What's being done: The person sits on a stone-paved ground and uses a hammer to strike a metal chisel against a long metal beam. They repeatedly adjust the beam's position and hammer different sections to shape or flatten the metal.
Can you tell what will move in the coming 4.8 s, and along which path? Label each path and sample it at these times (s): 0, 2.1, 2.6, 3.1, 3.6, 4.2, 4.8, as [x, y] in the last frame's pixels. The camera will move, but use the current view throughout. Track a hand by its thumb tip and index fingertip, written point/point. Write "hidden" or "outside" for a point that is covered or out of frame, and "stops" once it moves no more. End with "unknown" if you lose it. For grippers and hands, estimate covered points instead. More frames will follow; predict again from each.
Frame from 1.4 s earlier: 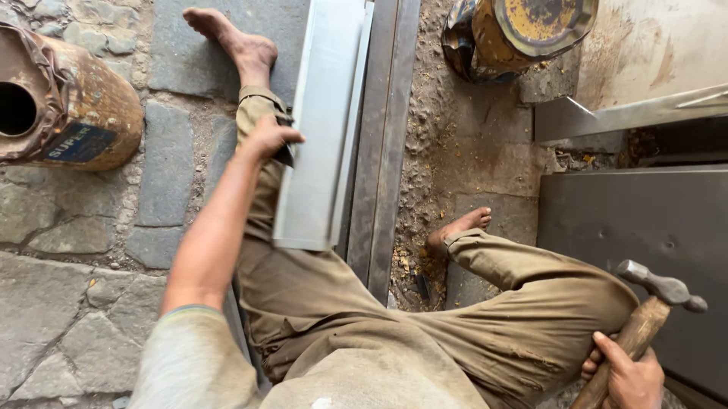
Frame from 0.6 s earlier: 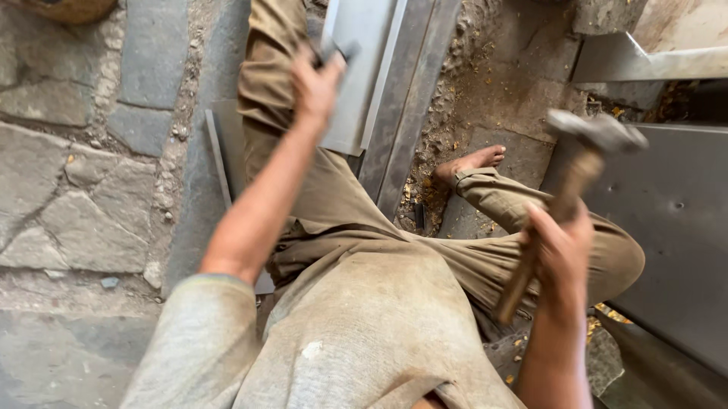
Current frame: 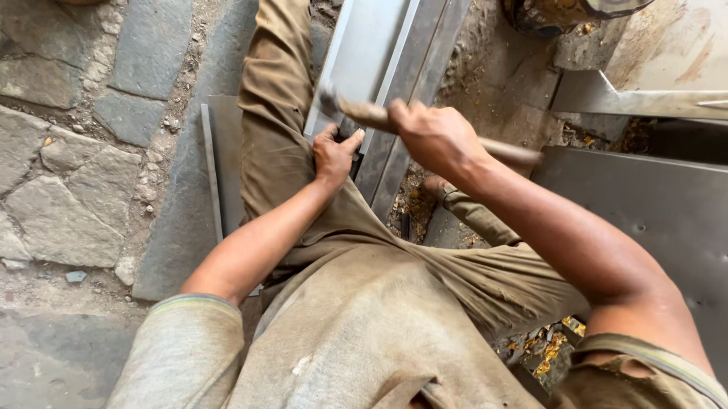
ball-peen hammer with wooden handle: [398, 123] [442, 145] stops
wide flat metal chisel: [345, 134] outside [141, 60] [161, 132] [265, 97] [385, 88] [398, 92]
grey sheet-metal channel: [366, 51] outside outside [269, 59] [253, 49] [260, 50] [248, 42]
left hand: [361, 132]/[354, 134] outside [155, 70]/[136, 23] [153, 97]/[131, 92] [251, 102]/[244, 80] [388, 109]/[392, 76] [404, 111]/[406, 80]
right hand: [393, 109]/[398, 103] [381, 62]/[413, 51] [437, 61]/[449, 31] [346, 56]/[344, 21] [398, 147]/[410, 108] [397, 136]/[407, 98] [386, 137]/[393, 113]

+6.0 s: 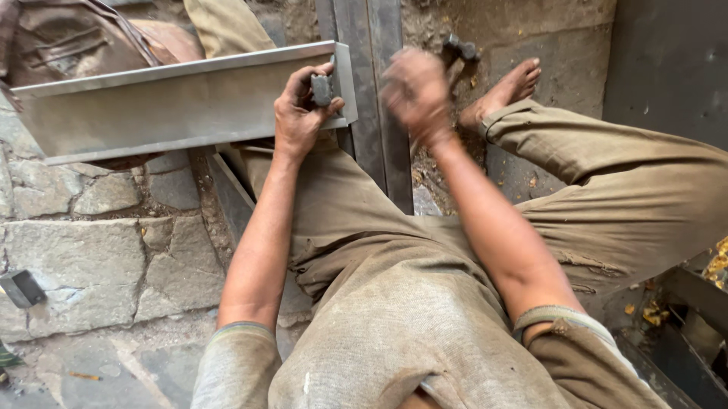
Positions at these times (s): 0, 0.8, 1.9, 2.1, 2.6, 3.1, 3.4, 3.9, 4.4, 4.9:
ball-peen hammer with wooden handle: [453, 74] [438, 92] outside [610, 145] [423, 207] [413, 207] [413, 207] [413, 207] [424, 181] [390, 100]
wide flat metal chisel: [323, 87] [318, 85] [321, 77] [322, 77] [302, 88] [304, 96] [316, 98] [313, 96] [315, 94] [298, 90]
left hand: [343, 102]/[324, 69] [338, 94]/[318, 62] [338, 94]/[325, 58] [338, 95]/[326, 60] [322, 103]/[308, 70] [324, 112]/[312, 82] [333, 113]/[323, 83] [334, 111]/[321, 84] [333, 108]/[322, 80] [328, 99]/[319, 77]
right hand: [392, 84]/[397, 70] [413, 111]/[422, 118] [493, 171]/[510, 149] [438, 155]/[453, 138] [421, 222]/[432, 212] [343, 99]/[360, 94] [342, 104]/[355, 98] [346, 102]/[359, 102] [421, 194]/[427, 170] [364, 97]/[376, 82]

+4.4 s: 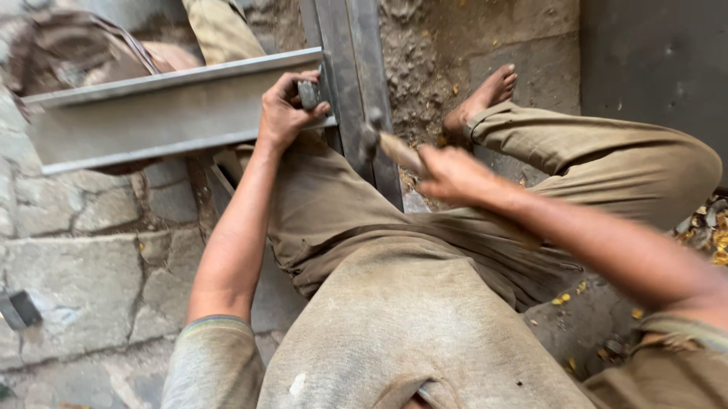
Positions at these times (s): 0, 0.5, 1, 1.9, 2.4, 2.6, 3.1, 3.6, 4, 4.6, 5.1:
ball-peen hammer with wooden handle: [423, 168] [371, 72] outside [407, 55] [470, 130] [474, 129] [424, 91] [392, 136] [374, 178] [391, 168] [373, 156]
wide flat metal chisel: [309, 93] [294, 94] [296, 91] [298, 84] [366, 174] stops
grey sheet-metal channel: [180, 111] [180, 111] [180, 111] [180, 111] [180, 111] [195, 116] [220, 174] [230, 214] [233, 213] [217, 199] [184, 182]
left hand: [327, 105]/[315, 79] [324, 100]/[314, 80] [323, 94]/[311, 73] [310, 95]/[299, 62] [364, 149]/[355, 129] [296, 67]/[271, 53] [242, 158]/[201, 147] [205, 204]/[190, 198] [206, 200]/[191, 194] [196, 185]/[176, 183] [198, 158]/[163, 155]
right hand: [421, 181]/[425, 158] [345, 71]/[356, 54] [269, 41]/outside [424, 112]/[428, 78] [450, 144]/[456, 130] [452, 139]/[457, 118] [436, 118]/[426, 115] [373, 170]/[363, 175] [373, 188]/[360, 190] [387, 181]/[378, 177] [390, 169]/[392, 167]

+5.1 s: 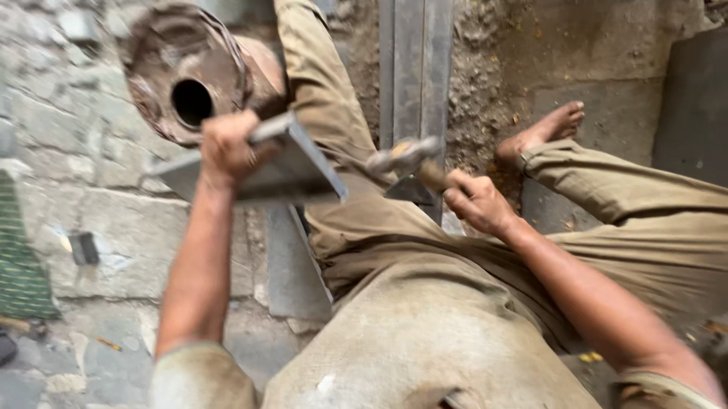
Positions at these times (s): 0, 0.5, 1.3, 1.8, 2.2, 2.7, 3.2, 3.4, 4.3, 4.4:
ball-peen hammer with wooden handle: [432, 176] [545, 156] [567, 126] [586, 120] [546, 93] outside outside [434, 52] [455, 258] [455, 258]
wide flat metal chisel: [409, 189] [409, 189] [393, 125] [382, 78] [393, 59] [398, 69] [399, 82] [397, 79] [308, 203] [306, 196]
grey sheet-metal channel: [262, 165] [248, 93] stops
left hand: [284, 145]/[251, 138] [379, 78]/[344, 75] [439, 183]/[439, 146] [380, 87]/[381, 82] [403, 59]/[385, 56] [409, 68]/[383, 70] [407, 81]/[377, 79] [406, 81]/[376, 78] [296, 184]/[295, 178] [294, 180]/[294, 172]
right hand: [447, 192]/[448, 190] [550, 169]/[517, 165] [553, 147]/[529, 149] [572, 142]/[546, 144] [502, 134]/[520, 117] [362, 21]/outside [353, 21]/outside [454, 57]/[456, 48] [490, 203]/[490, 207] [487, 199]/[492, 199]

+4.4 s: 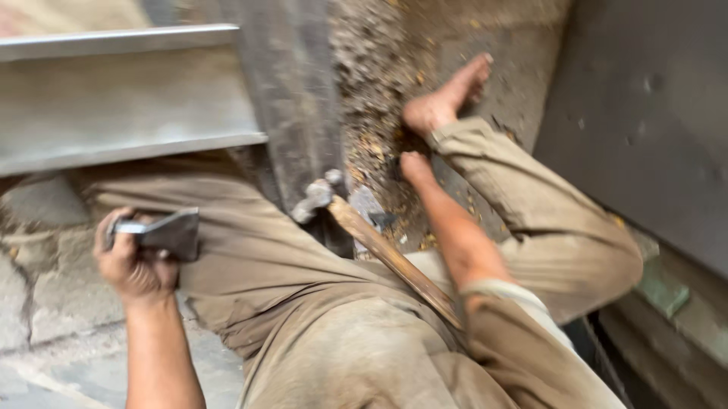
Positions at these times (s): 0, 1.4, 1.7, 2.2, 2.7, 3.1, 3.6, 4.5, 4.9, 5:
ball-peen hammer with wooden handle: [370, 239] [407, 208] [326, 102] [234, 24] [399, 139] [386, 226] stops
wide flat metal chisel: [163, 233] [225, 85] [238, 89] [234, 93] [254, 103] [231, 90] [442, 116] [392, 130] [414, 129] [413, 127]
grey sheet-metal channel: [91, 102] [91, 102] [91, 102] [91, 102] [91, 102] [91, 102] outside [81, 325] [161, 276] [161, 276]
grey sheet-metal channel: [123, 323] [123, 323] [123, 323] [123, 323] [123, 323] [123, 323] [123, 323] [123, 323] [123, 323] [141, 297]
small dark metal bar: [393, 255] [393, 255] hidden hidden hidden hidden [431, 129] [412, 127] [405, 126] [396, 113]
left hand: [131, 237]/[127, 218] [250, 64]/[222, 57] [269, 79]/[244, 74] [265, 86]/[250, 94] [282, 96]/[254, 89] [240, 102]/[219, 65] [189, 170]/[128, 137] [116, 333]/[95, 342] [202, 243]/[177, 257] [218, 222]/[197, 231]
right hand: [398, 159]/[403, 157] [377, 258]/[389, 230] [351, 258]/[392, 242] [349, 130]/[344, 98] [409, 214]/[413, 179] [388, 249]/[408, 203] [424, 115]/[431, 95] [381, 137]/[387, 109] [413, 128]/[415, 108] [412, 130]/[417, 111]

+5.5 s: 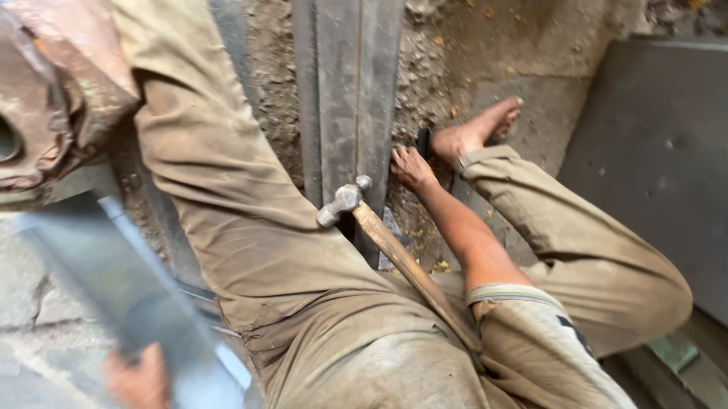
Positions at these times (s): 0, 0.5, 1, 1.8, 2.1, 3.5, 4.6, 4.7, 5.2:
ball-peen hammer with wooden handle: [396, 256] [396, 256] [396, 256] [399, 248] [360, 172] hidden [550, 256] [558, 260] [538, 248]
wide flat metal chisel: [432, 158] [426, 148] [466, 190] [290, 148] [295, 141] hidden [328, 57] [320, 53] [299, 40]
grey sheet-metal channel: [142, 312] [73, 258] [273, 33] outside outside outside outside outside outside
left hand: [154, 342]/[122, 345] [76, 127]/outside outside [296, 148]/[294, 144] [305, 147]/[301, 147] outside [320, 48]/[313, 40] [308, 29]/[303, 32] [322, 53]/[278, 15]
right hand: [397, 170]/[397, 166] [421, 151]/[433, 138] [465, 198]/[474, 172] [374, 271]/[387, 237] [340, 248]/[354, 245] unknown

